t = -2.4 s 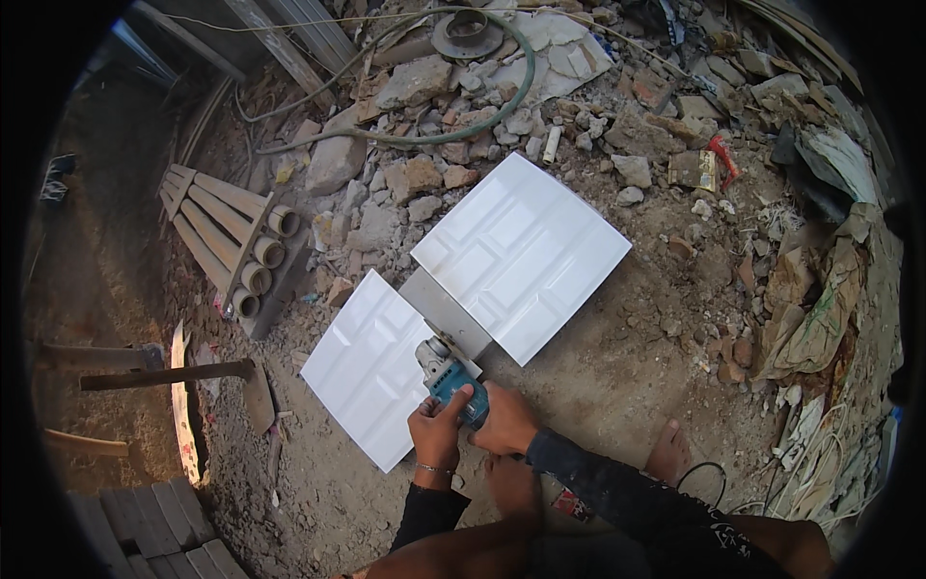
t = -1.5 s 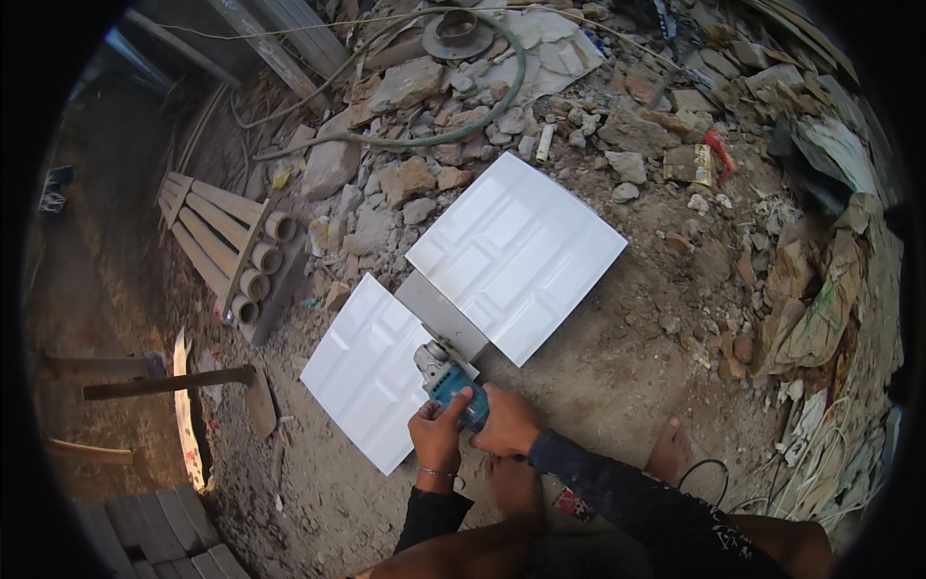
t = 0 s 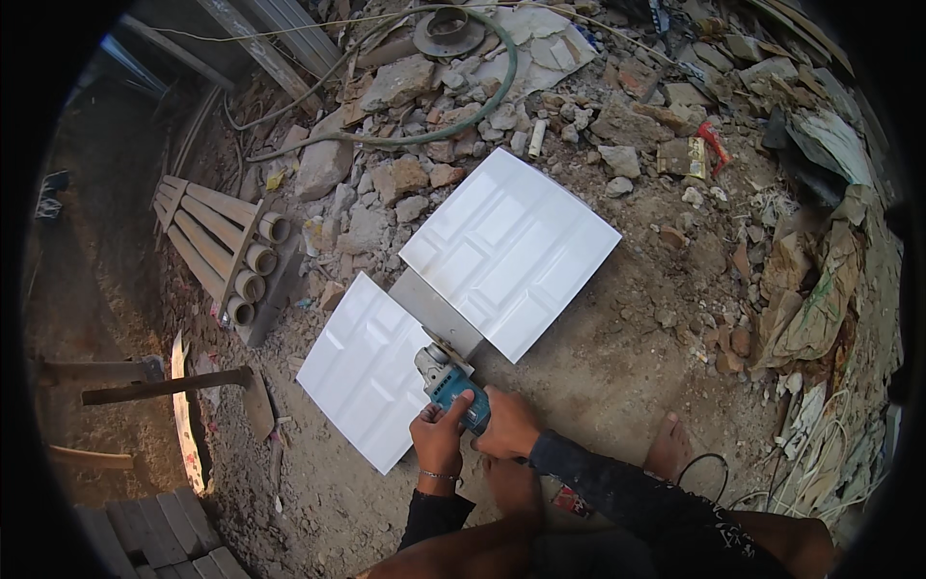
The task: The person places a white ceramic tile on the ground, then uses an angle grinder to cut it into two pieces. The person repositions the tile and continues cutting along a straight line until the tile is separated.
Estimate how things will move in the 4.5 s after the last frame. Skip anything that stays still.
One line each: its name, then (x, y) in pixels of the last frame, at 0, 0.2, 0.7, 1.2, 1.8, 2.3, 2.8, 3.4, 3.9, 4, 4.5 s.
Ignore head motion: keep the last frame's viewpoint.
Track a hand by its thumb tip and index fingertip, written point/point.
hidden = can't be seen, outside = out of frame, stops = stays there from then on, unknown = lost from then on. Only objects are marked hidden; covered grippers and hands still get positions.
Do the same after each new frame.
teal angle grinder: (451, 386) (453, 387) (458, 391) (436, 391) (443, 383) (458, 378) (586, 272) (629, 251) (665, 235) (674, 233) (686, 227)
white embossed ceramic tile: (511, 253) (511, 253) (511, 253) (511, 253) (511, 253) (511, 253) (511, 253) (486, 241) (471, 229) (472, 227) (493, 238)
left hand: (464, 394)/(455, 400) (466, 396)/(457, 402) (473, 402)/(464, 409) (449, 400)/(438, 405) (458, 394)/(443, 394) (442, 396)/(461, 390) (516, 349)/(519, 352) (452, 331)/(463, 339) (434, 298)/(443, 308) (434, 297)/(442, 306) (487, 327)/(494, 333)
right hand: (482, 437)/(492, 407) (482, 438)/(492, 405) (489, 441)/(498, 408) (475, 442)/(482, 410) (476, 437)/(486, 402) (479, 425)/(493, 388) (572, 331)/(592, 304) (611, 310)/(621, 283) (643, 295)/(656, 269) (649, 293)/(663, 268) (661, 290)/(675, 261)

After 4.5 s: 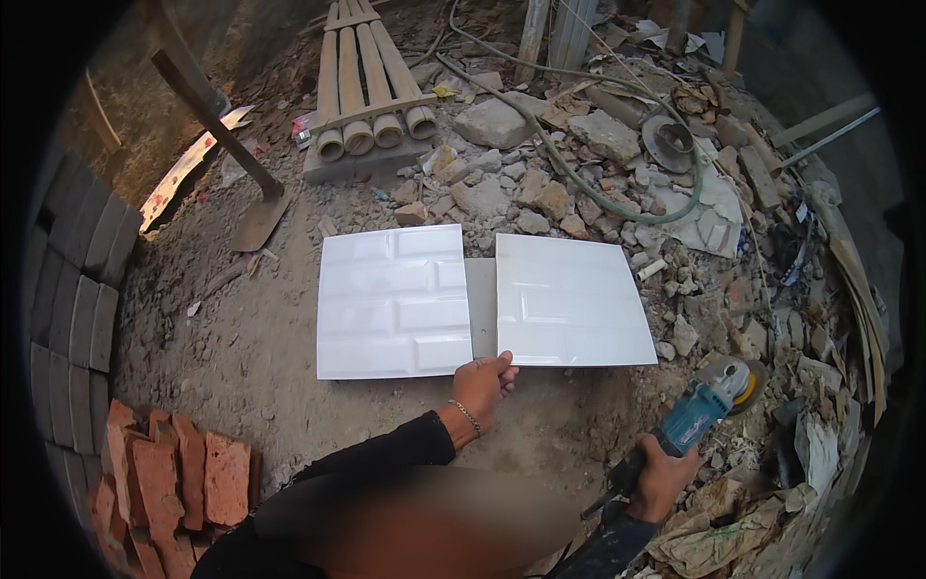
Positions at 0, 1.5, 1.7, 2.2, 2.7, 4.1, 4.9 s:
teal angle grinder: (696, 413) (715, 421) (719, 425) (733, 430) (707, 416) (669, 331) (600, 259)
white embossed ceramic tile: (570, 301) (567, 278) (574, 282) (594, 290) (563, 295) (554, 292) (555, 300)
left hand: (510, 352)/(509, 361) (506, 304)/(506, 298) (525, 237)/(521, 249) (645, 168)/(612, 190) (643, 235)/(619, 234) (586, 296)/(578, 280) (612, 270)/(601, 272)
right hand: (647, 436)/(669, 427) (665, 441)/(683, 436) (671, 442)/(688, 438) (683, 445)/(704, 440) (661, 435)/(680, 431) (641, 366)/(651, 357) (578, 291)/(587, 289)

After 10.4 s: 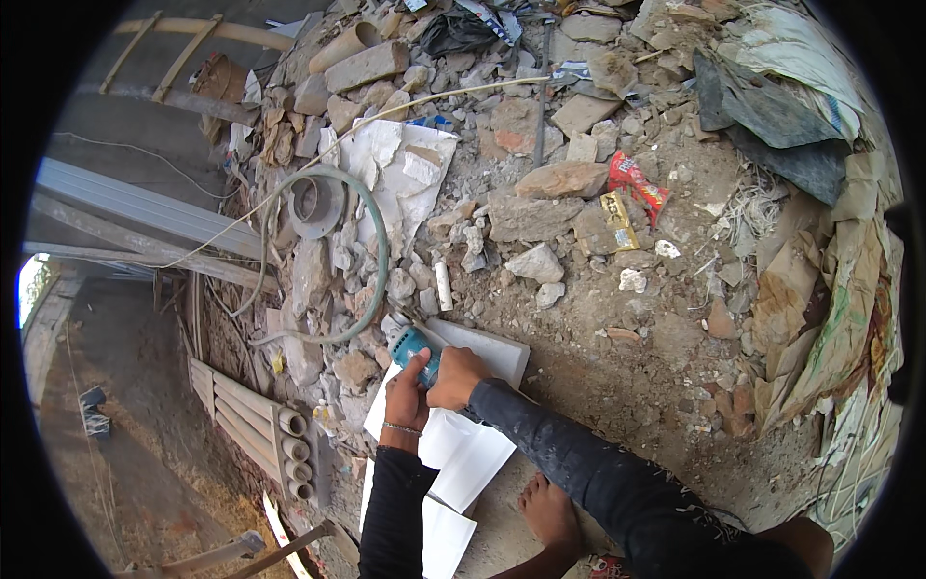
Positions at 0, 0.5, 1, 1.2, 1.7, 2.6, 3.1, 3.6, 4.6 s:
teal angle grinder: (414, 352) (417, 354) (419, 356) (419, 356) (420, 358) (424, 360) stops
left hand: (420, 354)/(427, 354) (426, 357)/(430, 358) (429, 359)/(433, 359) (429, 359)/(433, 360) (431, 360)/(435, 362) (432, 362)/(440, 364) stops
right hand: (435, 398)/(449, 377) (438, 401)/(451, 379) (441, 401)/(455, 380) (440, 401)/(455, 380) (443, 403)/(458, 380) (448, 409)/(463, 381) (447, 407)/(462, 385) stops

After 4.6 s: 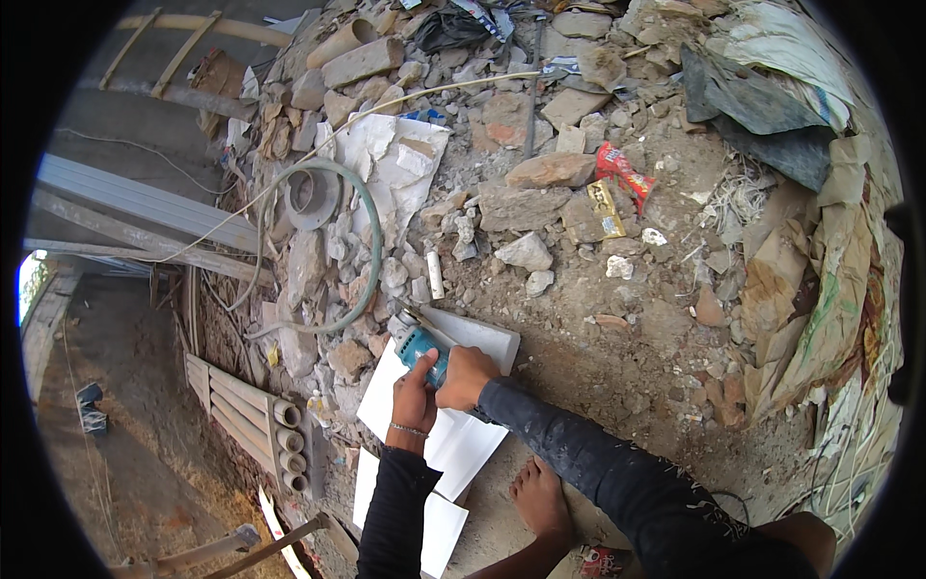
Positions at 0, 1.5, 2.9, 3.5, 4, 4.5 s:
teal angle grinder: (421, 352) (428, 358) (437, 364) (439, 365) stops
left hand: (430, 354)/(436, 356) (438, 363)/(443, 361) (446, 368)/(450, 367) (452, 372)/(455, 370) stops
right hand: (444, 397)/(459, 375) (456, 407)/(469, 379) (465, 413)/(478, 388) (468, 415)/(481, 388) (473, 418)/(486, 393) (473, 417)/(483, 396)

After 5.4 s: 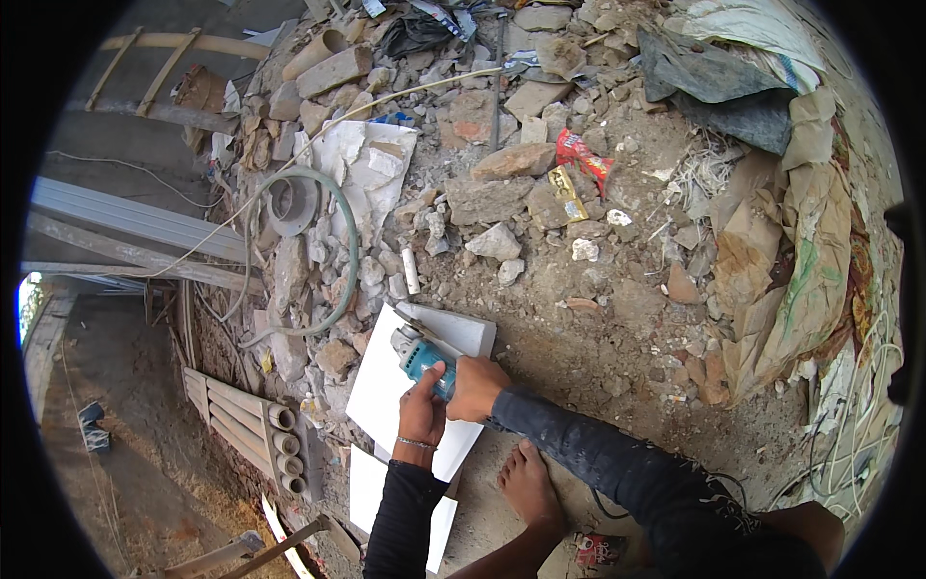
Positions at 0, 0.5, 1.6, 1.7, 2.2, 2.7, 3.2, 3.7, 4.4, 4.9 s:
teal angle grinder: (425, 363) (429, 366) (433, 369) (433, 369) (437, 373) (441, 375) (445, 378) (449, 379) stops
left hand: (436, 366)/(440, 364) (442, 370)/(444, 369) (442, 373)/(446, 370) (443, 373)/(446, 370) (447, 377)/(451, 373) (454, 379)/(455, 377) (457, 383)/(459, 381) (460, 384)/(464, 381) (462, 387)/(465, 385) (467, 389)/(469, 386)
right hand: (458, 409)/(470, 386) (461, 411)/(472, 386) (464, 415)/(475, 389) (465, 415)/(475, 389) (469, 419)/(478, 394) (474, 422)/(482, 398) (477, 423)/(486, 399) (479, 430)/(492, 398) (487, 426)/(495, 407) (490, 428)/(498, 408)

